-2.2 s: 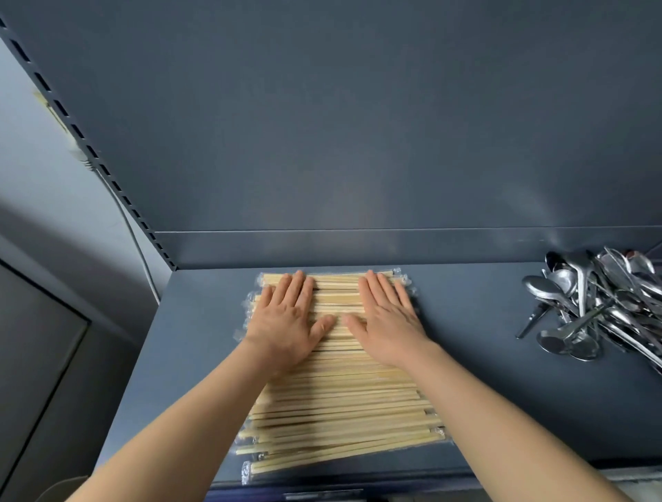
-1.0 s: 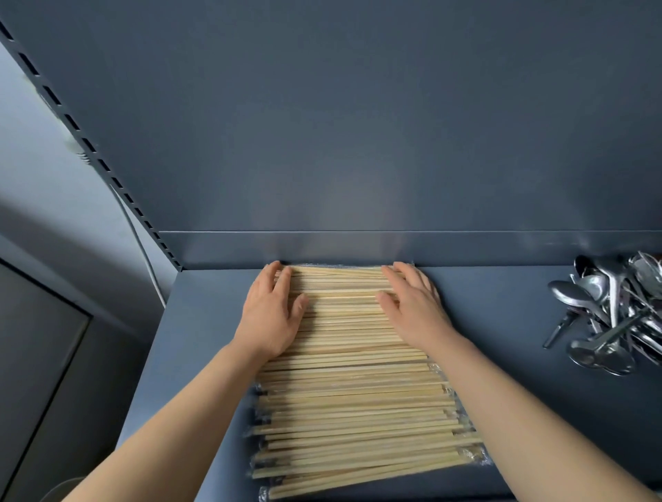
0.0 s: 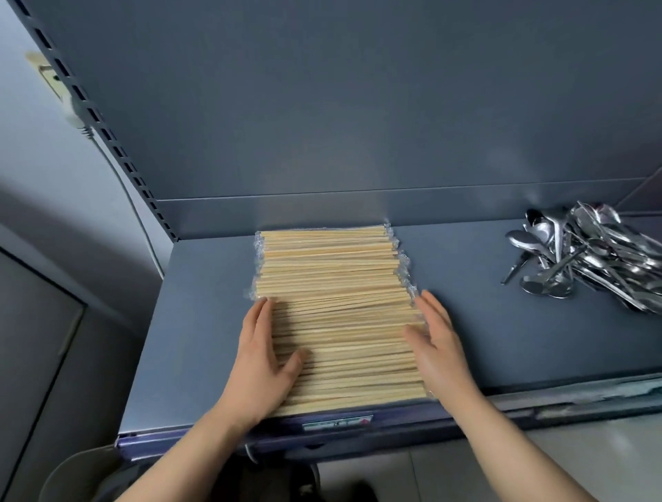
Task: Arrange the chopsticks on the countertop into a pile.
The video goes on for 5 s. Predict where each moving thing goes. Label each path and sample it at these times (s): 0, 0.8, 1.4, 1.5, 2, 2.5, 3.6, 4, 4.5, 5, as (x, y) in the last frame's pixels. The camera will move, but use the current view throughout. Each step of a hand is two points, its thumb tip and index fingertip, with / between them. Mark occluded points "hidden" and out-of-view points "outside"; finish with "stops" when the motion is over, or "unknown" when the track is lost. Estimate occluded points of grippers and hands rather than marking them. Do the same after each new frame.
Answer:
left hand: (305, 348)/(274, 296) (288, 333)/(257, 298) (278, 264)/(252, 240) (293, 250)/(271, 220) (311, 268)/(288, 234) (262, 342)/(250, 320) (264, 345)/(256, 336) (315, 315)/(289, 275) (292, 287)/(274, 260) (287, 281)/(272, 267)
right hand: (405, 326)/(410, 294) (390, 286)/(400, 258) (379, 243)/(391, 219) (358, 244)/(367, 215) (337, 265)/(352, 228) (402, 322)/(412, 287) (415, 329)/(422, 311) (361, 312)/(376, 267) (384, 275)/(395, 248) (391, 262)/(389, 248)

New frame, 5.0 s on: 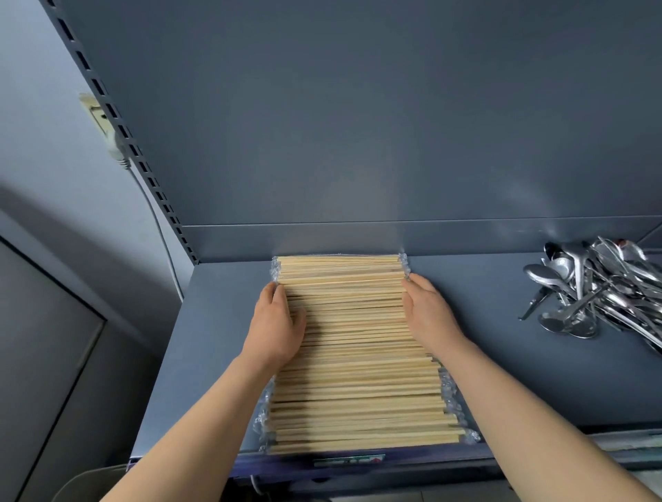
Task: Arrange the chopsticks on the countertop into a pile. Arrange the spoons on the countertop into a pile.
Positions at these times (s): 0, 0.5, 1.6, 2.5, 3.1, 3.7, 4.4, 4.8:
pile of wrapped wooden chopsticks: (350, 352) (358, 329) stops
stack of metal spoons: hidden hidden (567, 316) (593, 302) (589, 336) (616, 303) (621, 325) (645, 305)
metal spoon: hidden hidden outside (617, 293) hidden hidden hidden hidden
metal spoon: hidden hidden hidden hidden (659, 301) (624, 301) hidden hidden
left hand: (302, 308)/(288, 293) (336, 285)/(327, 266) (556, 307)/(524, 293) (550, 303)/(559, 300) (553, 286)/(564, 292) (591, 281)/(594, 277) (606, 274)/(613, 277) (651, 258)/(630, 269)
right hand: (405, 292)/(403, 278) (416, 301)/(421, 278) outside (651, 280)/(641, 282) (648, 284)/(646, 293) outside outside outside

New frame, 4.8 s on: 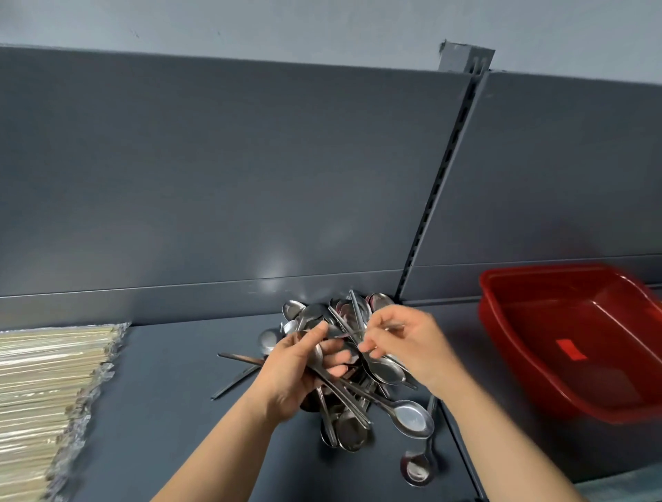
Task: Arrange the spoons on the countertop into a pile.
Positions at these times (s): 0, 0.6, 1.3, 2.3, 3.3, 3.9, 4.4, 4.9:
stack of metal spoons: (329, 379) (275, 384) (295, 407) (302, 398) (280, 397) (297, 386) (278, 386) (279, 388)
metal spoon: hidden (359, 341) (344, 327) hidden hidden hidden hidden hidden
left hand: (328, 325)/(335, 333) (267, 338)/(275, 318) (331, 357)/(331, 344) (303, 331)/(303, 338) (257, 318)/(277, 339) (288, 327)/(297, 324) (263, 314)/(281, 321) (287, 323)/(282, 332)
right hand: (369, 336)/(367, 334) (343, 336)/(354, 341) (360, 312)/(358, 314) (348, 350)/(352, 351) (394, 339)/(393, 357) (388, 340)/(387, 345) (405, 344)/(395, 332) (383, 365)/(380, 359)

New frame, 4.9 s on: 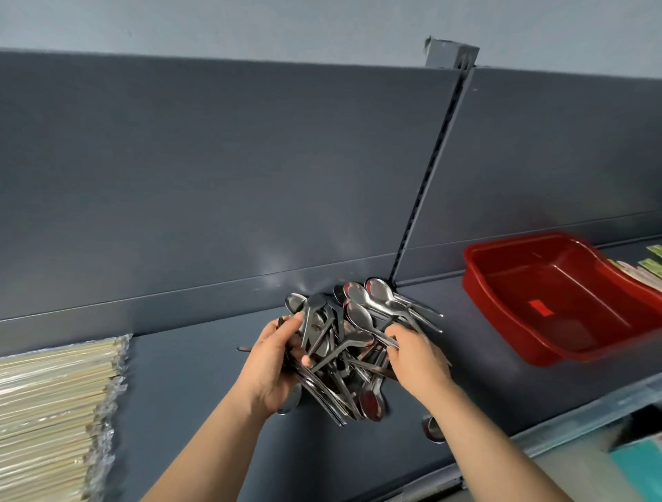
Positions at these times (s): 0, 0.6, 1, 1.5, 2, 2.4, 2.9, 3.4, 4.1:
stack of metal spoons: (304, 375) (353, 362) (360, 363) (368, 362) (355, 399) (370, 395) (348, 408) (343, 417) (360, 405)
round-bowled metal spoon: (405, 380) (405, 380) (405, 380) (405, 380) (405, 380) (405, 380) (404, 380) (413, 350) (344, 365)
metal spoon: (374, 329) (374, 348) hidden hidden hidden hidden hidden hidden hidden
metal spoon: hidden hidden (410, 316) (385, 352) hidden hidden hidden hidden hidden
metal spoon: hidden hidden hidden hidden (382, 333) (402, 332) hidden hidden hidden
left hand: (303, 314)/(299, 323) (355, 307)/(352, 316) (346, 311)/(350, 316) (359, 319)/(347, 320) (332, 340)/(333, 337) (352, 337)/(347, 341) (316, 344)/(324, 349) (348, 343)/(344, 341) (369, 354)/(367, 337)
right hand: (391, 341)/(386, 337) (390, 352)/(371, 351) (425, 338)/(432, 343) (412, 315)/(399, 325) (408, 315)/(397, 319) (437, 318)/(423, 322) (424, 376)/(431, 370) (432, 331)/(424, 328) (388, 319)/(388, 321)

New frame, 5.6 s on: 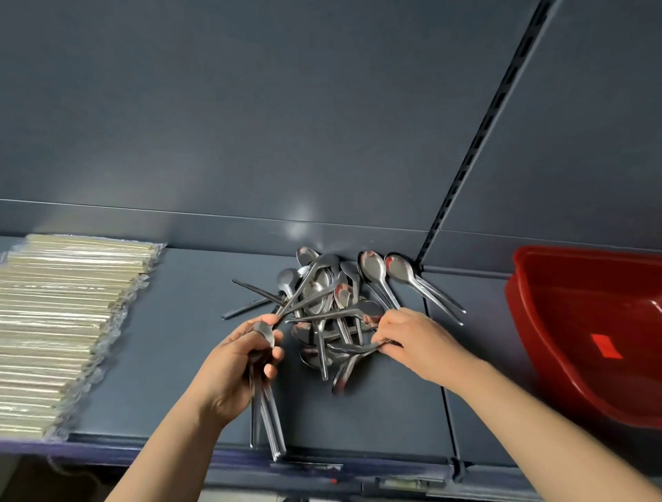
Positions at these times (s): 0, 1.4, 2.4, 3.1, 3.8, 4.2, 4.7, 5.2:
stack of metal spoons: (264, 391) (282, 387) (286, 379) (349, 322) (342, 316) (342, 317) (355, 312) (334, 323)
metal spoon: (414, 279) (414, 279) (414, 279) (414, 279) (410, 278) (385, 285) (378, 280) (346, 296)
left hand: (273, 344)/(282, 321) (279, 316)/(283, 317) (271, 300)/(289, 304) (328, 252)/(339, 266) (336, 247)/(344, 257) (336, 252)/(341, 262) (368, 262)/(359, 259) (331, 281)/(335, 259)
right hand: (376, 343)/(369, 340) (331, 362)/(312, 350) (387, 347)/(379, 345) (393, 297)/(387, 302) (415, 297)/(417, 281) (428, 290)/(425, 295) (389, 304)/(380, 299) (408, 284)/(401, 281)

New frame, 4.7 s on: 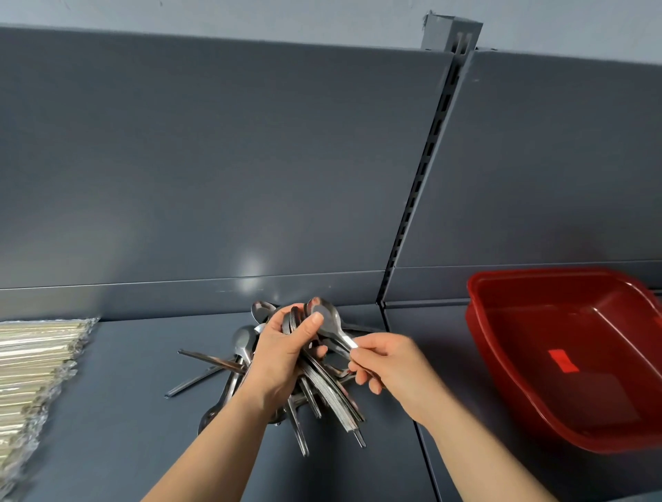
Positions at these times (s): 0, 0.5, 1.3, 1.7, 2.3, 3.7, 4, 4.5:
stack of metal spoons: (319, 375) (298, 386) (274, 397) (279, 403) (227, 453) (230, 421) (230, 417) (239, 419)
metal spoon: (339, 331) (308, 353) hidden hidden hidden hidden hidden hidden
metal spoon: hidden (342, 324) (343, 329) (303, 368) hidden hidden hidden hidden
left hand: (325, 318)/(317, 312) (291, 339)/(293, 314) (273, 348)/(264, 336) (273, 339)/(267, 346) (221, 364)/(232, 366) (223, 340)/(234, 347) (223, 337)/(233, 345) (231, 337)/(241, 344)
right hand: (354, 356)/(343, 353) (372, 329)/(364, 325) (366, 337)/(361, 333) (330, 374)/(315, 369) (320, 369)/(311, 359) (313, 347)/(327, 357) (346, 337)/(354, 349) (345, 347)/(353, 355)

